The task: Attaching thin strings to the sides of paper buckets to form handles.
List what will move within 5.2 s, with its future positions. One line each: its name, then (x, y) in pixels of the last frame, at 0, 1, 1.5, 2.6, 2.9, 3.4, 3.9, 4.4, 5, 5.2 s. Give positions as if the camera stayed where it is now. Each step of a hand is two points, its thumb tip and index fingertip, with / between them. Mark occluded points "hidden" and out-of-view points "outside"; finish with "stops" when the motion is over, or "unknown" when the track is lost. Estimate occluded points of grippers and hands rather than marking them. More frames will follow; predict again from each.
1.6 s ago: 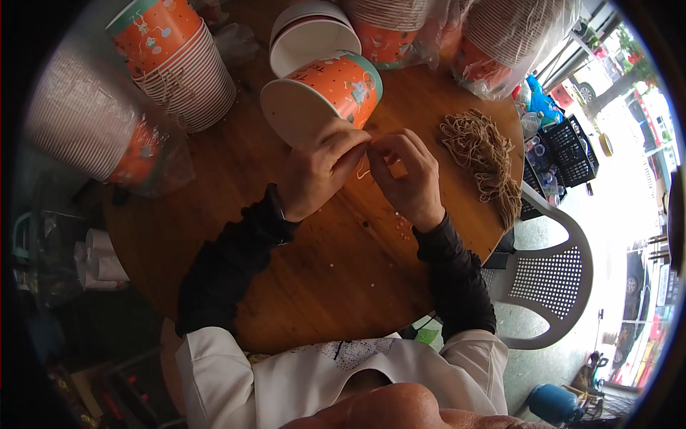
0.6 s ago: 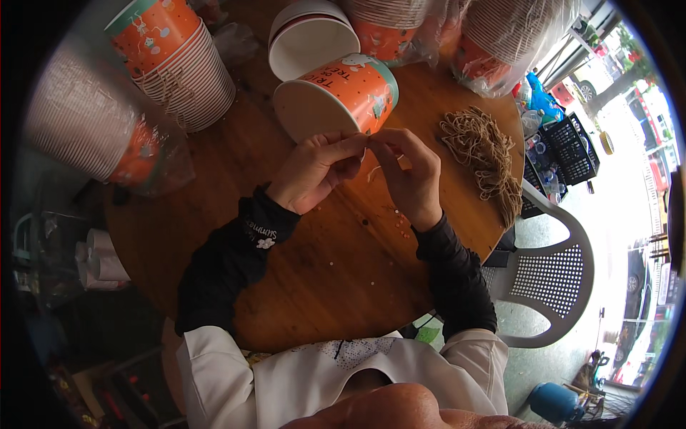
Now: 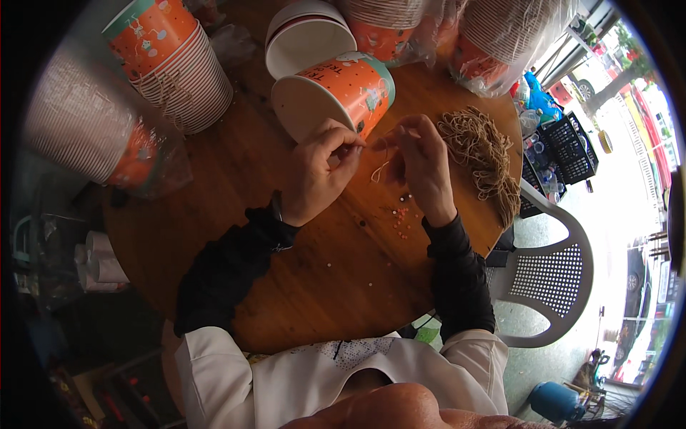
orange paper bucket: (334, 95) (336, 97) (381, 121) (330, 198) (340, 201) (321, 158) (301, 137) (288, 134) (293, 114) (290, 109)
thin twine string: (381, 163) (391, 157) (422, 128) (356, 88) (348, 106) (329, 91) (348, 74) (327, 123) (325, 93) (321, 89)
left hand: (360, 148)/(364, 143) (356, 144)/(359, 138) (356, 135)/(354, 128) (323, 119)/(321, 114) (333, 131)/(332, 124) (291, 105)/(292, 96) (262, 93)/(260, 95) (350, 169)/(351, 152) (355, 143)/(353, 137) (352, 140)/(353, 135)
right hand: (401, 129)/(399, 127) (418, 136)/(424, 117) (467, 118)/(473, 107) (393, 61)/(397, 54) (367, 87)/(373, 73) (368, 83)/(371, 74) (448, 71)/(433, 56) (419, 121)/(408, 112) (405, 114)/(398, 102) (365, 139)/(358, 125)

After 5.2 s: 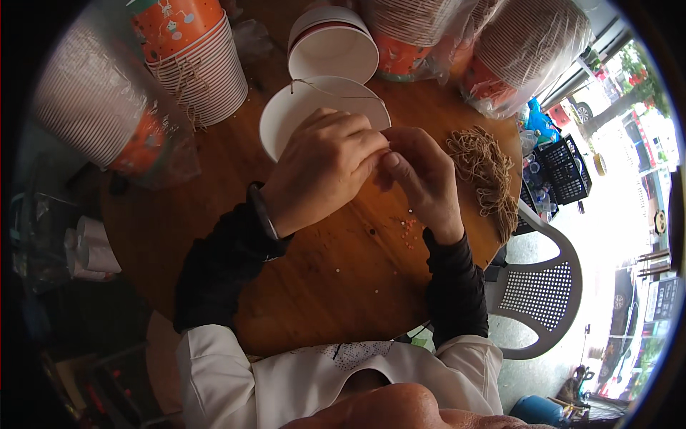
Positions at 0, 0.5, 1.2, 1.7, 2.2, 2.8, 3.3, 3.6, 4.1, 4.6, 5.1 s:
orange paper bucket: (322, 113) (322, 113) (322, 113) (330, 129) (328, 127) (335, 129) (322, 130) (314, 134) (344, 133) (353, 129) (352, 141)
thin twine string: (354, 98) (351, 99) (358, 98) (366, 98) (360, 90) (368, 94) (354, 95) (309, 104) (362, 119) (364, 125) (380, 128)
left hand: (378, 151)/(381, 146) (385, 136)/(362, 140) (375, 146)/(375, 141) (351, 187)/(357, 151) (347, 164)/(364, 140) (353, 172)/(367, 153) (346, 173)/(349, 171) (347, 178)/(353, 173) (343, 165)/(351, 157) (359, 171)/(359, 162) (365, 159)/(359, 159)
right hand: (391, 151)/(384, 137) (383, 158)/(383, 154) (386, 154)/(391, 148) (388, 167)/(386, 168) (372, 168)/(363, 166) (365, 167)/(364, 167) (352, 186)/(359, 177) (391, 164)/(394, 158) (359, 181)/(365, 170) (375, 170)/(378, 161) (390, 176)/(395, 168)

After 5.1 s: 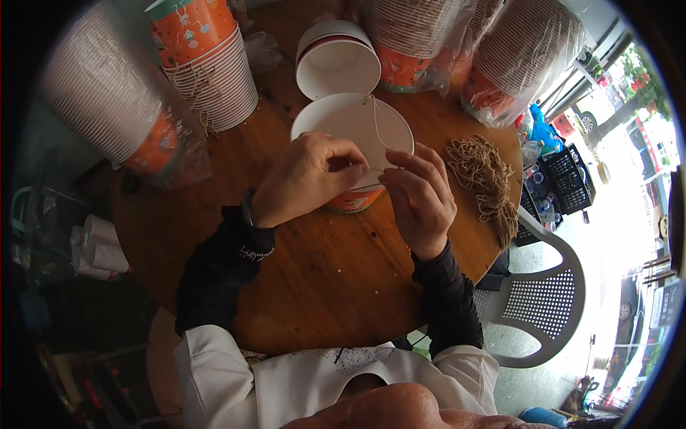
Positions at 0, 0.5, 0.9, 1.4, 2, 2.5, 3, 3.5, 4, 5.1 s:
orange paper bucket: (353, 146) (360, 141) (361, 142) (365, 147) (363, 142) (371, 143) (370, 146) (373, 144) (370, 143) (367, 145)
thin twine string: (378, 134) (371, 131) (369, 135) (359, 144) (378, 124) (380, 133) (387, 137) (390, 133) (386, 136) (379, 139)
left hand: (364, 163)/(359, 163) (371, 170)/(371, 172) (373, 171)/(372, 173) (356, 159)/(349, 161) (366, 160)/(370, 165) (365, 149)/(371, 151) (362, 147)/(362, 147) (368, 159)/(371, 156) (367, 153)/(372, 155) (366, 183)/(366, 169)
right hand: (388, 179)/(391, 170) (402, 177)/(405, 158) (395, 174)/(400, 167) (412, 163)/(417, 158) (376, 158)/(377, 147) (374, 161)/(375, 147) (381, 167)/(382, 159) (383, 160)/(384, 153) (382, 162)/(383, 156) (391, 156)/(392, 150)

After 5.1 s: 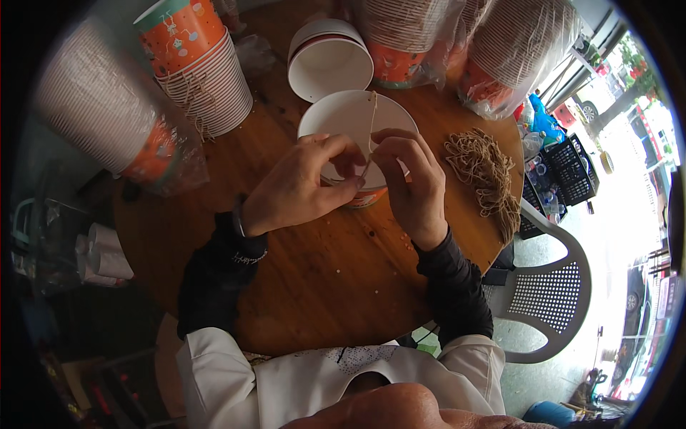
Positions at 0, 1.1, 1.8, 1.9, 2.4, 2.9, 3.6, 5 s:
orange paper bucket: (358, 144) (362, 153) (305, 109) (317, 104) (170, 0) (178, 6) (177, 30) (180, 30)
thin twine string: (371, 137) (413, 145) (292, 70) (275, 93) hidden hidden hidden hidden
orange paper bucket: (330, 66) (330, 66) (330, 66) (330, 66) (330, 66) (330, 66) (330, 66) (338, 94)
left hand: (359, 183)/(359, 169) (353, 200)/(343, 201) (293, 121)/(291, 115) (264, 97)/(259, 93) (140, 31)/(142, 31) (153, 12)/(134, 1) (233, 56)/(234, 34) (276, 99)/(269, 65)
right hand: (383, 154)/(384, 148) (447, 123)/(447, 117) (379, 161)/(369, 147) (395, 152)/(388, 138) (389, 154)/(382, 143) (387, 157)/(381, 145) (435, 135)/(436, 125) (466, 138)/(467, 136)

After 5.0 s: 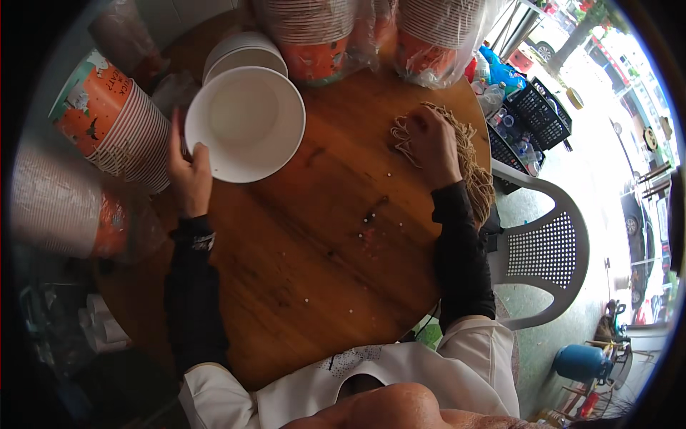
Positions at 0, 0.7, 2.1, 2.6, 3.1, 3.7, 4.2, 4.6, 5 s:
orange paper bucket: (244, 124) (229, 141) (230, 141) (230, 141) (230, 141) (230, 141) (230, 141) (230, 141) (228, 148)
thin twine string: hidden hidden (347, 158) (373, 161) (373, 158) (376, 163) (374, 165) (382, 172) (366, 173)
left hand: (196, 144)/(178, 112) (181, 141)/(181, 122) (304, 178)/(303, 188) (294, 189)/(293, 190) (291, 182)/(300, 198) (298, 192)/(296, 192) (294, 199)/(294, 196) (240, 197)/(242, 182) (235, 181)/(231, 170)
right hand: (409, 119)/(411, 116) (397, 137)/(399, 134) (418, 116)/(414, 104) (312, 191)/(313, 184) (318, 189)/(318, 184) (315, 190)/(318, 183) (314, 193)/(318, 188) (314, 189)/(318, 186) (307, 183)/(307, 185)

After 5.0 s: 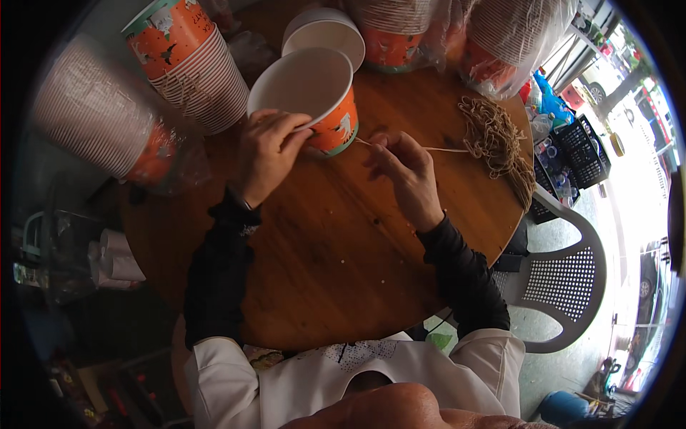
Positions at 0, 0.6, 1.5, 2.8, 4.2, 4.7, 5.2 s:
orange paper bucket: (305, 100) (302, 122) (312, 128) (267, 121) (312, 128) (325, 135) (326, 144)
thin twine string: (431, 149) (430, 155) (427, 154) (361, 155) (407, 157) (349, 162) (349, 185)
left hand: (306, 129)/(307, 117) (335, 149)/(337, 132) (346, 159)/(350, 144) (284, 151)/(276, 146) (335, 166)/(336, 158) (340, 177)/(338, 161) (325, 159)/(327, 154)
right hand: (376, 146)/(374, 149) (364, 150)/(358, 147) (353, 155)/(353, 153) (439, 130)/(439, 116) (340, 182)/(339, 167) (363, 151)/(355, 152) (368, 158)/(364, 149)

